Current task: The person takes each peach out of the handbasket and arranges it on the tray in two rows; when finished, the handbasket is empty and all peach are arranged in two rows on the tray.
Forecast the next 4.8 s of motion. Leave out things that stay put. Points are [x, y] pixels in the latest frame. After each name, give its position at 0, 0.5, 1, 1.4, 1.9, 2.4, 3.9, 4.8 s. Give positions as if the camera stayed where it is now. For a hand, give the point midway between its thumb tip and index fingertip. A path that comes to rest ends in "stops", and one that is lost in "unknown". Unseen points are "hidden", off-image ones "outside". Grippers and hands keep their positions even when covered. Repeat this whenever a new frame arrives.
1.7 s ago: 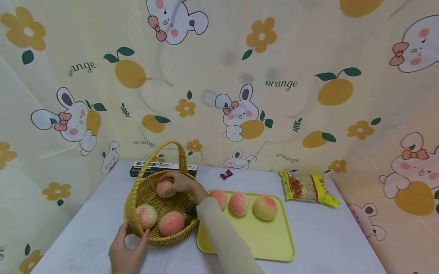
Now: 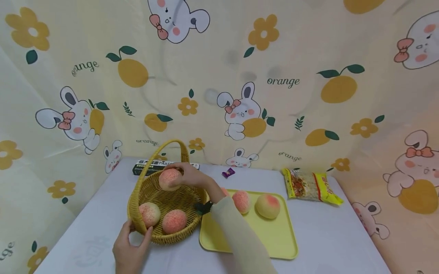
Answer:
pink peach: [170, 180] [194, 183] [218, 199] [224, 221] [219, 231] stops
right hand: [170, 177] [194, 181] [218, 197] [222, 219] [219, 229] [217, 228] [217, 217] [161, 208]

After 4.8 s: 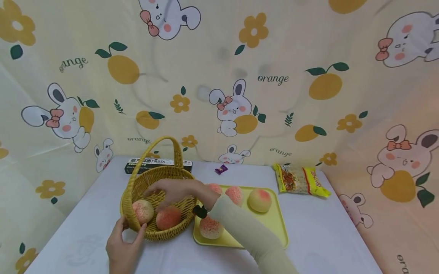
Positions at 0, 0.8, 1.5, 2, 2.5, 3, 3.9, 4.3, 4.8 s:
pink peach: [142, 212] [142, 212] [143, 212] [144, 212] [145, 207] [160, 192] [197, 179] [225, 195] [238, 224]
right hand: [155, 205] [137, 207] [139, 211] [139, 212] [142, 206] [160, 187] [201, 173] [230, 191] [242, 218]

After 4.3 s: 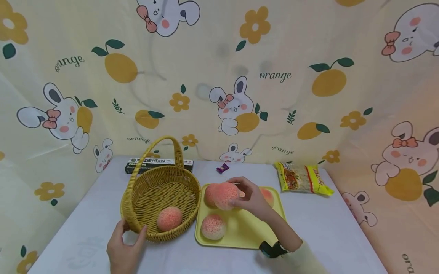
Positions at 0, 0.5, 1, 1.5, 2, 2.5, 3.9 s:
pink peach: [227, 196] [241, 225] [241, 230] stops
right hand: [232, 192] [244, 218] [244, 223] [243, 223] [229, 206] [189, 208] [167, 214]

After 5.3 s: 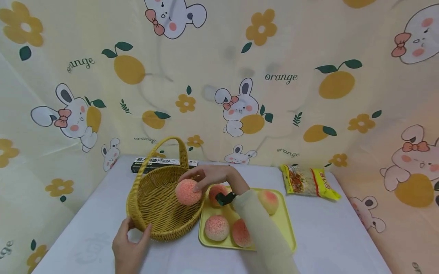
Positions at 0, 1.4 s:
pink peach: [188, 192] [273, 234]
right hand: [190, 187] [275, 228]

